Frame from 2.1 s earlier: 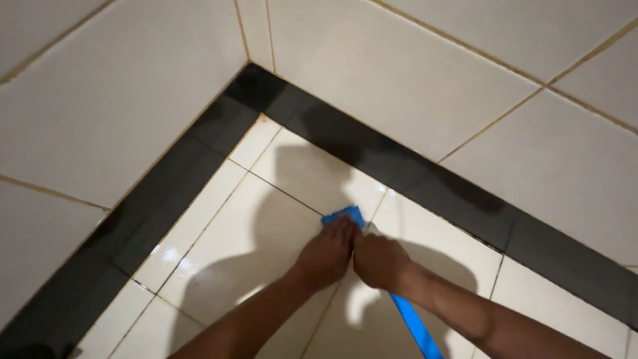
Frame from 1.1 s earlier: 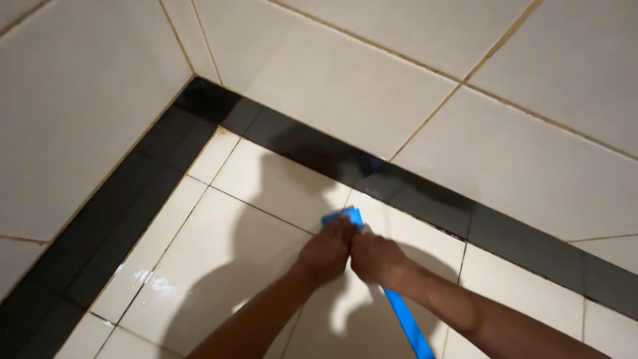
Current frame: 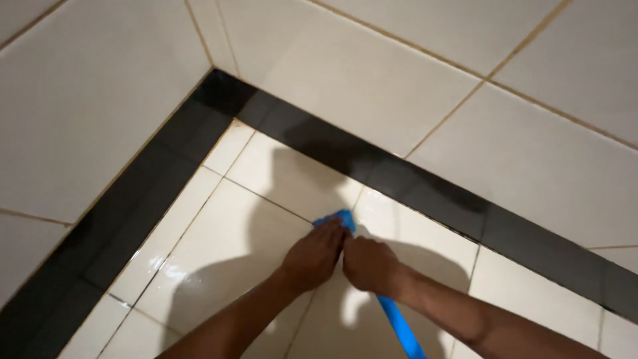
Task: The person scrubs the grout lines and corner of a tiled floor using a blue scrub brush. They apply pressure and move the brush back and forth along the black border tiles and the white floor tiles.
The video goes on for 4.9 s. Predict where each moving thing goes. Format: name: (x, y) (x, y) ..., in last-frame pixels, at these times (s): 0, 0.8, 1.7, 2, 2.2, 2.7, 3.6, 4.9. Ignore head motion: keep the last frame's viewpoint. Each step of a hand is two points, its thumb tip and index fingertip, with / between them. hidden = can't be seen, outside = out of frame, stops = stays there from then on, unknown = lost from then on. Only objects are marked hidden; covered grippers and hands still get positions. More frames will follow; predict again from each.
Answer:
blue long-handled scrub brush: (383, 296) (375, 264) (376, 294) (368, 262) (372, 290) (371, 292) (370, 269) (372, 283)
left hand: (334, 247)/(342, 227) (332, 225)/(340, 203) (327, 247)/(332, 223) (327, 221)/(332, 197) (324, 242)/(331, 218) (323, 244)/(329, 225) (327, 232)/(329, 204) (324, 240)/(329, 216)
right hand: (349, 255)/(353, 242) (343, 232)/(345, 218) (344, 255)/(346, 240) (333, 230)/(340, 217) (340, 250)/(343, 230) (335, 251)/(339, 235) (333, 236)/(339, 220) (332, 231)/(337, 216)

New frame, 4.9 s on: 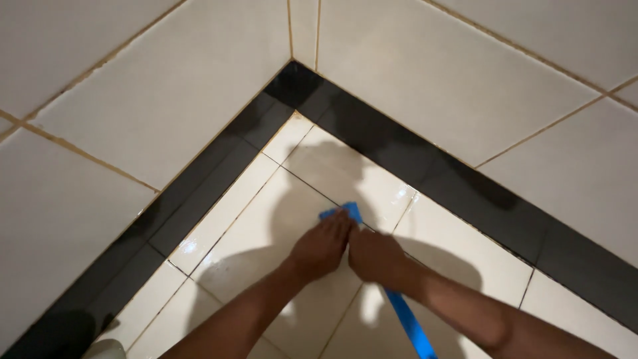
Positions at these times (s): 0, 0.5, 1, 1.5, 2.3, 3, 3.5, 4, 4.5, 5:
blue long-handled scrub brush: (390, 290) (390, 291) (390, 292) (384, 291) (375, 263) (377, 291) (378, 286) (360, 272) (368, 272) (348, 271)
left hand: (344, 243)/(350, 219) (343, 240)/(349, 219) (337, 240)/(344, 218) (335, 239)/(339, 217) (332, 221)/(335, 198) (325, 239)/(331, 220) (324, 238)/(331, 218) (318, 226)/(318, 205) (336, 232)/(337, 210) (324, 236)/(320, 215)
right hand: (353, 235)/(359, 221) (355, 249)/(356, 225) (353, 249)/(355, 229) (347, 248)/(350, 224) (338, 229)/(343, 215) (337, 247)/(340, 220) (339, 249)/(343, 228) (323, 238)/(331, 223) (356, 260)/(342, 220) (323, 242)/(316, 213)

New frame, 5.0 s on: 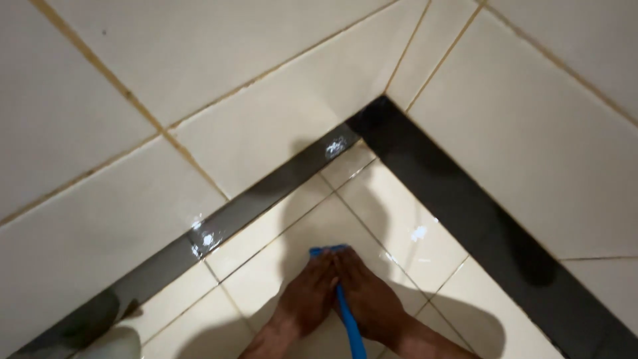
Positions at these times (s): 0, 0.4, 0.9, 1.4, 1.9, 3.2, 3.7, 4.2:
blue long-handled scrub brush: (351, 324) (346, 314) (344, 303) (339, 296) (343, 304) (335, 332) (326, 322) (314, 317)
left hand: (335, 277)/(337, 255) (324, 266)/(325, 244) (325, 253)/(326, 240) (321, 253)/(323, 229) (322, 263)/(323, 237) (313, 292)/(316, 267) (308, 286)/(310, 255) (295, 271)/(301, 251)
right hand: (334, 285)/(335, 252) (330, 275)/(329, 248) (330, 270)/(331, 248) (325, 262)/(329, 243) (328, 272)/(331, 252) (323, 296)/(326, 267) (317, 289)/(320, 263) (309, 284)/(309, 255)

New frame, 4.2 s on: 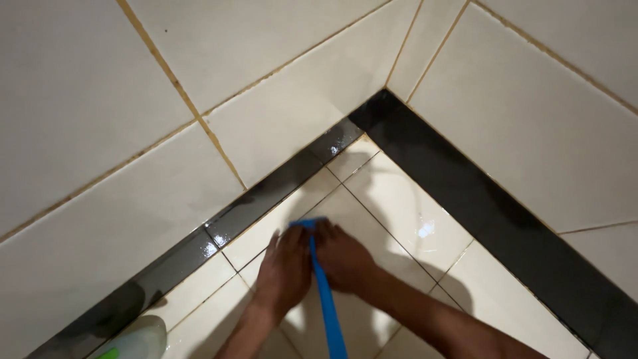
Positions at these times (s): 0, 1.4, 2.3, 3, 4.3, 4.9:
blue long-handled scrub brush: (326, 298) (270, 307) (349, 317) (362, 294) (350, 284) (357, 295)
left hand: (304, 255)/(309, 236) (268, 274)/(254, 241) (332, 284)/(332, 252) (341, 264)/(339, 237) (334, 250)/(333, 224) (341, 260)/(339, 231)
right hand: (319, 268)/(317, 240) (264, 276)/(260, 249) (348, 287)/(345, 260) (355, 263)/(348, 235) (345, 252)/(344, 225) (354, 261)/(349, 234)

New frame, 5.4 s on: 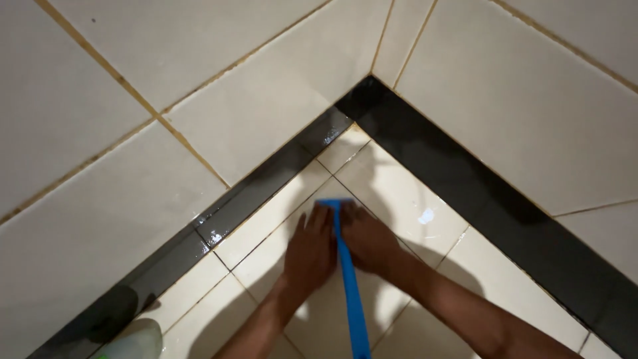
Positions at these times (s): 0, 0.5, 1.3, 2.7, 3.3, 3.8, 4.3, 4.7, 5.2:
blue long-handled scrub brush: (349, 275) (345, 267) (355, 304) (348, 275) (345, 286) (340, 283) (346, 271) (360, 310) (364, 311)
left hand: (332, 241)/(330, 215) (330, 236)/(328, 208) (338, 266)/(334, 236) (334, 244)/(331, 215) (331, 250)/(332, 221) (334, 243)/(335, 214) (340, 237)/(342, 213) (347, 265)/(346, 245) (348, 263)/(347, 243)
right hand: (343, 245)/(341, 221) (342, 238)/(342, 217) (349, 272)/(347, 241) (344, 247)/(344, 223) (344, 253)/(345, 233) (341, 251)/(346, 231) (348, 244)/(350, 223) (357, 268)/(355, 242) (359, 268)/(359, 247)

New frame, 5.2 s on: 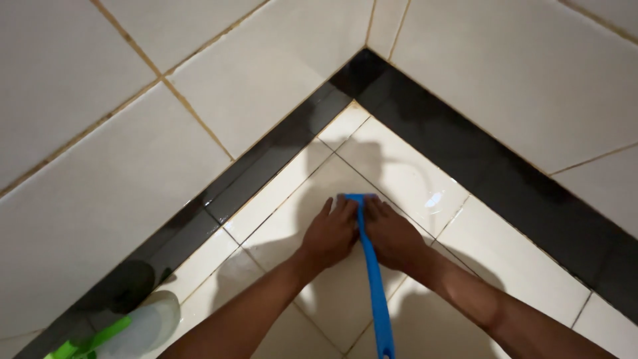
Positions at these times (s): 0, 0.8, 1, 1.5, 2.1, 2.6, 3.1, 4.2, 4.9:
blue long-handled scrub brush: (374, 271) (359, 227) (368, 257) (367, 253) (375, 271) (372, 256) (369, 245) (371, 249) (366, 273)
left hand: (355, 226)/(353, 208) (346, 196)/(346, 181) (346, 211)/(347, 196) (350, 209)/(351, 194) (357, 223)/(357, 210) (354, 210)/(353, 197) (352, 199)/(349, 184) (355, 205)/(352, 192) (351, 225)/(348, 210)
right hand: (367, 231)/(365, 210) (360, 202)/(356, 179) (364, 221)/(361, 208) (366, 218)/(369, 210) (370, 236)/(372, 227) (366, 218)/(366, 206) (368, 215)/(368, 205) (370, 217)/(370, 204) (364, 234)/(362, 212)

